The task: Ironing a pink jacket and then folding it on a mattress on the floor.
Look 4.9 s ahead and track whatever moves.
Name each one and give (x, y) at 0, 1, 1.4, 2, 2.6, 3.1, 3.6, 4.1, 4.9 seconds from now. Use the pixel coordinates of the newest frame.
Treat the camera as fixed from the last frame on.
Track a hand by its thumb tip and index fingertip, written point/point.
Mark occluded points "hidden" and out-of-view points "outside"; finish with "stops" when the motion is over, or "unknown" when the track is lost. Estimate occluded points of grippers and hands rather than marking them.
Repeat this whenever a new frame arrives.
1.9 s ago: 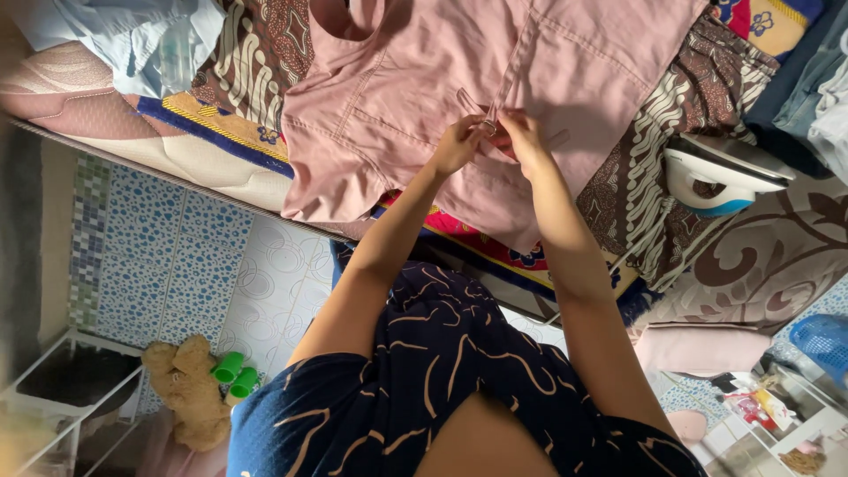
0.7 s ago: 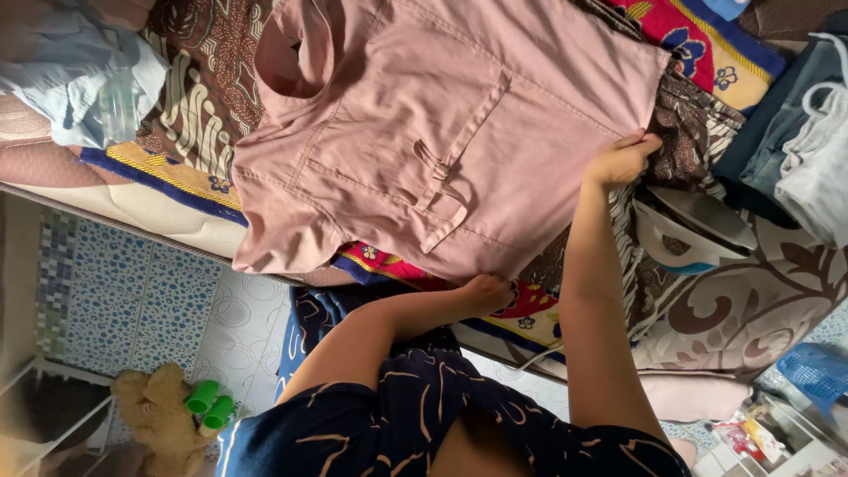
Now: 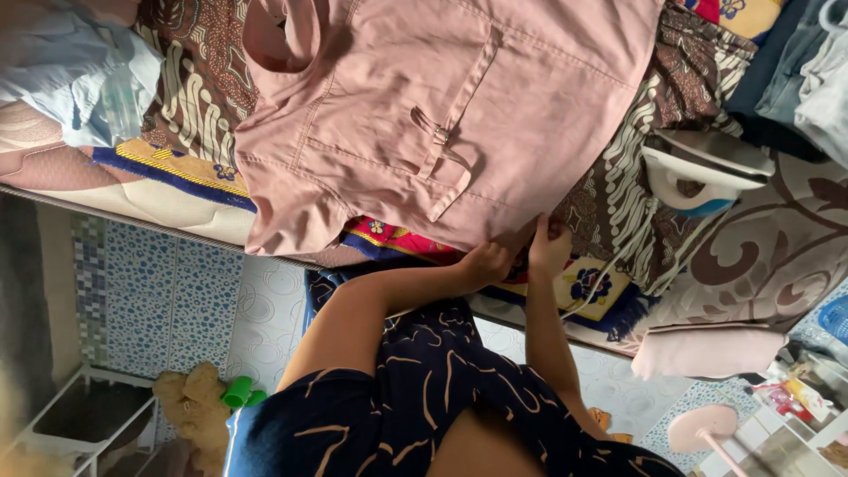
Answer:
pink jacket: (435, 90) (407, 123) (423, 101) (429, 99) (440, 114) (438, 123) (422, 126) (408, 114) (497, 93)
white and blue iron: (705, 172) (705, 172) (705, 172) (686, 155) (439, 239) (515, 224) (458, 251) stops
left hand: (505, 264)/(500, 261) (361, 212)/(364, 195) (385, 211)/(382, 195) (446, 191)/(448, 172) (294, 164)/(256, 162) (303, 209)/(292, 202) (286, 212)/(278, 205) (302, 215)/(291, 211) (359, 216)/(344, 212)
right hand: (544, 212)/(552, 221) (512, 243)/(507, 257) (519, 232)/(542, 227) (669, 159)/(702, 151) (471, 220)/(481, 204) (546, 210)/(561, 204) (433, 183)/(429, 175) (407, 158)/(409, 153) (243, 284)/(189, 253)

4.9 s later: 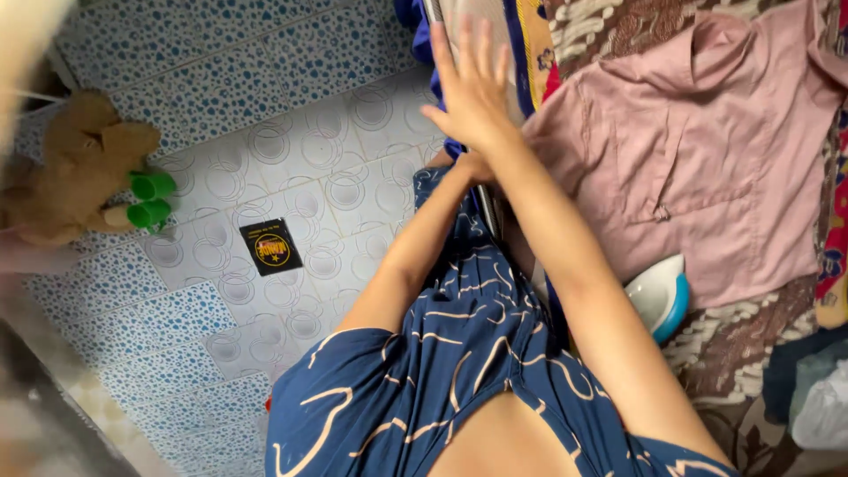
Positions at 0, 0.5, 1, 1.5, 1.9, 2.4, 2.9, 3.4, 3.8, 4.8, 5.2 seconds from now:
pink jacket: (696, 179) (656, 130) (650, 136) (648, 149) (641, 140) (649, 143) (626, 136) (616, 133) (618, 131) (620, 153) (617, 163)
white and blue iron: (659, 298) (659, 298) (659, 298) (659, 298) (659, 298) (659, 298) (631, 245) (594, 193) (606, 252) (599, 226) (595, 281)
left hand: (495, 146)/(483, 129) (473, 110)/(473, 108) (441, 121)/(423, 116) (436, 141)/(433, 130) (363, 109)/(358, 101) (498, 72)/(475, 56) (487, 16)/(488, 3) (542, 118)/(560, 90) (537, 136)/(545, 89) (526, 163)/(535, 156) (522, 149)/(532, 142)
right hand: (422, 100)/(436, 26) (570, 174)/(582, 164) (585, 181)/(585, 184) (409, 138)/(459, 62) (493, 159)/(520, 120) (565, 175)/(592, 168) (616, 259)/(626, 266) (563, 207)/(581, 201) (589, 264)/(602, 263) (566, 238)/(579, 233) (577, 290)/(586, 290)

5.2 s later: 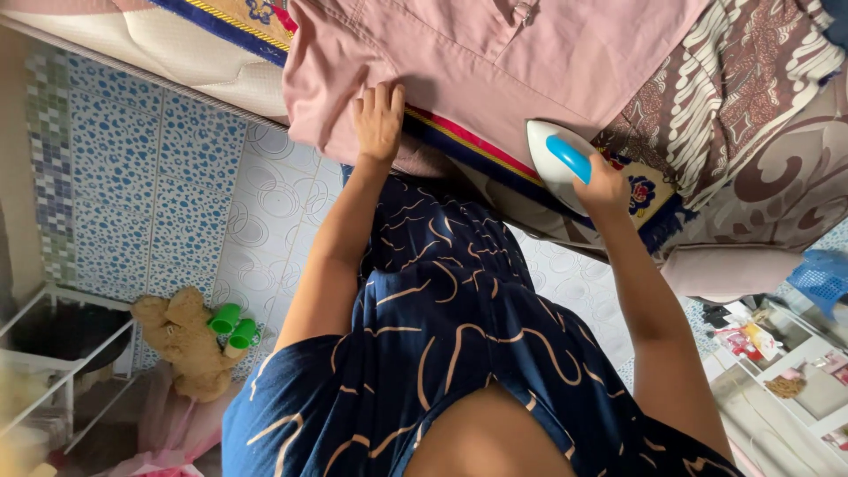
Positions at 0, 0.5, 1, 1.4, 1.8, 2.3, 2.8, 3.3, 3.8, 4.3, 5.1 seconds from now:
pink jacket: (497, 24) (516, 8) outside outside outside outside outside outside outside outside outside
white and blue iron: (568, 162) (472, 104) (475, 95) (475, 81) (473, 65) (485, 47) (480, 39) (488, 50) (462, 41) (428, 13) (452, 41)
left hand: (399, 100)/(401, 85) (396, 102)/(395, 99) outside outside outside outside unknown
right hand: (578, 169)/(587, 162) (481, 109)/(490, 97) (482, 105)/(495, 91) (485, 94)/(490, 86) (473, 79)/(486, 70) (473, 75)/(494, 67) (468, 64)/(490, 56) (474, 71)/(496, 67) (449, 62)/(474, 50) (419, 33)/(444, 8) (437, 53)/(461, 36)

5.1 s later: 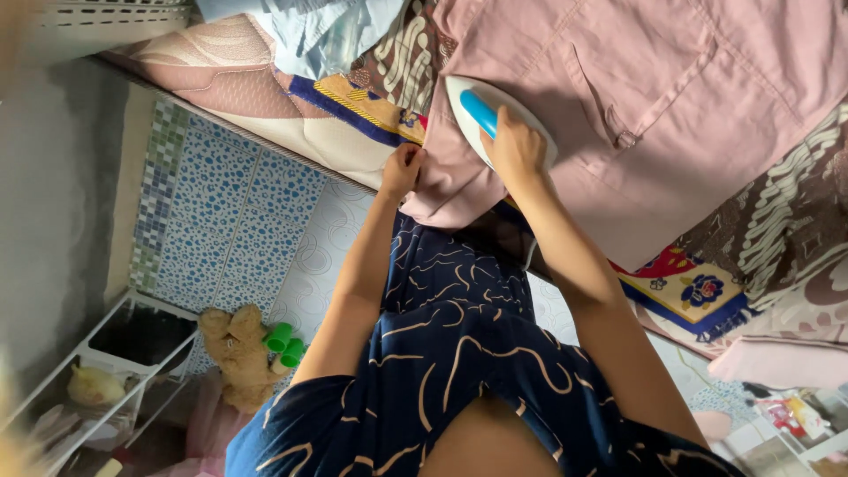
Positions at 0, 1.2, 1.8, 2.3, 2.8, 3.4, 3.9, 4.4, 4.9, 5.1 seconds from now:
pink jacket: (629, 86) (633, 39) (630, 18) (638, 11) (676, 9) stops
white and blue iron: (494, 121) (528, 21) (484, 47) (480, 40) (558, 49) outside outside (601, 6) (615, 36) (629, 25)
left hand: (423, 148)/(419, 149) outside outside outside (505, 17)/outside (505, 14)/outside (503, 13)/outside (503, 14)/outside stops
right hand: (482, 127)/(504, 115) (528, 8)/(550, 12) (475, 41)/(495, 43) (463, 45)/(486, 41) (550, 49)/(573, 56) outside outside outside/(629, 8) (629, 26)/(651, 36) (642, 12)/(661, 23)

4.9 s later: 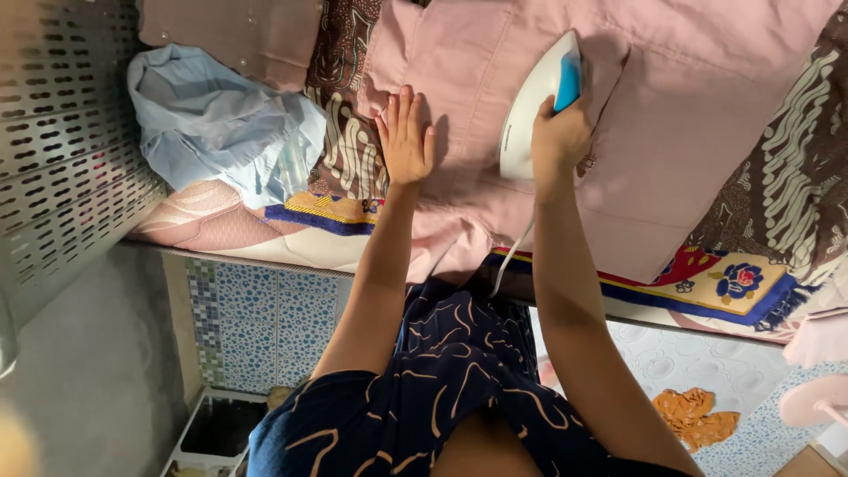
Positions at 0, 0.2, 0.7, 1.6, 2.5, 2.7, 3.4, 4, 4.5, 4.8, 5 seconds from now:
pink jacket: (563, 109) (563, 109) (563, 109) (563, 109) (566, 61) (525, 31) (513, 26) (482, 9) (503, 10) (544, 32) (559, 31)
white and blue iron: (545, 106) (554, 93) (552, 146) (576, 128) (540, 17) outside outside outside outside (446, 25) (470, 3)
left hand: (430, 125)/(414, 93) (431, 125)/(414, 92) (431, 126)/(411, 93) (430, 124)/(408, 91) outside outside outside outside outside outside outside
right hand: (554, 95)/(581, 95) (561, 80)/(586, 82) (555, 144)/(574, 152) (586, 117)/(618, 112) (549, 21)/outside outside outside outside outside (439, 22)/(465, 2) (467, 6)/outside

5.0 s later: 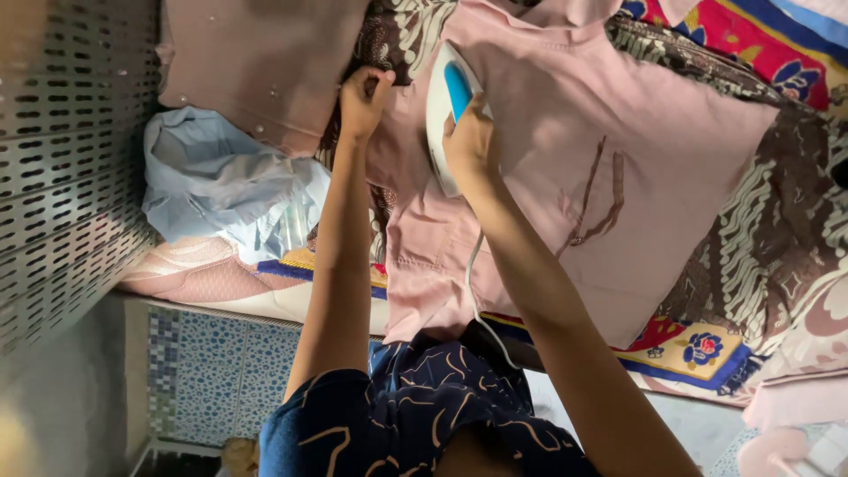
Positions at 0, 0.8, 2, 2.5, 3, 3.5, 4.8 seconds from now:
pink jacket: (543, 175) (601, 196) (601, 196) (527, 189) (522, 192) stops
white and blue iron: (456, 115) (545, 179) (634, 281) (600, 269) (592, 275) (560, 265) (591, 238)
left hand: (395, 75)/(389, 83) (487, 136)/(480, 100) (532, 189)/(525, 180) (490, 204)/(482, 181) (481, 197)/(479, 183) (473, 193)/(472, 183) (468, 194)/(469, 188)
right hand: (453, 118)/(481, 100) (543, 179)/(566, 178) (639, 288)/(648, 284) (598, 284)/(611, 268) (593, 291)/(605, 282) (557, 278)/(567, 269) (583, 243)/(600, 232)

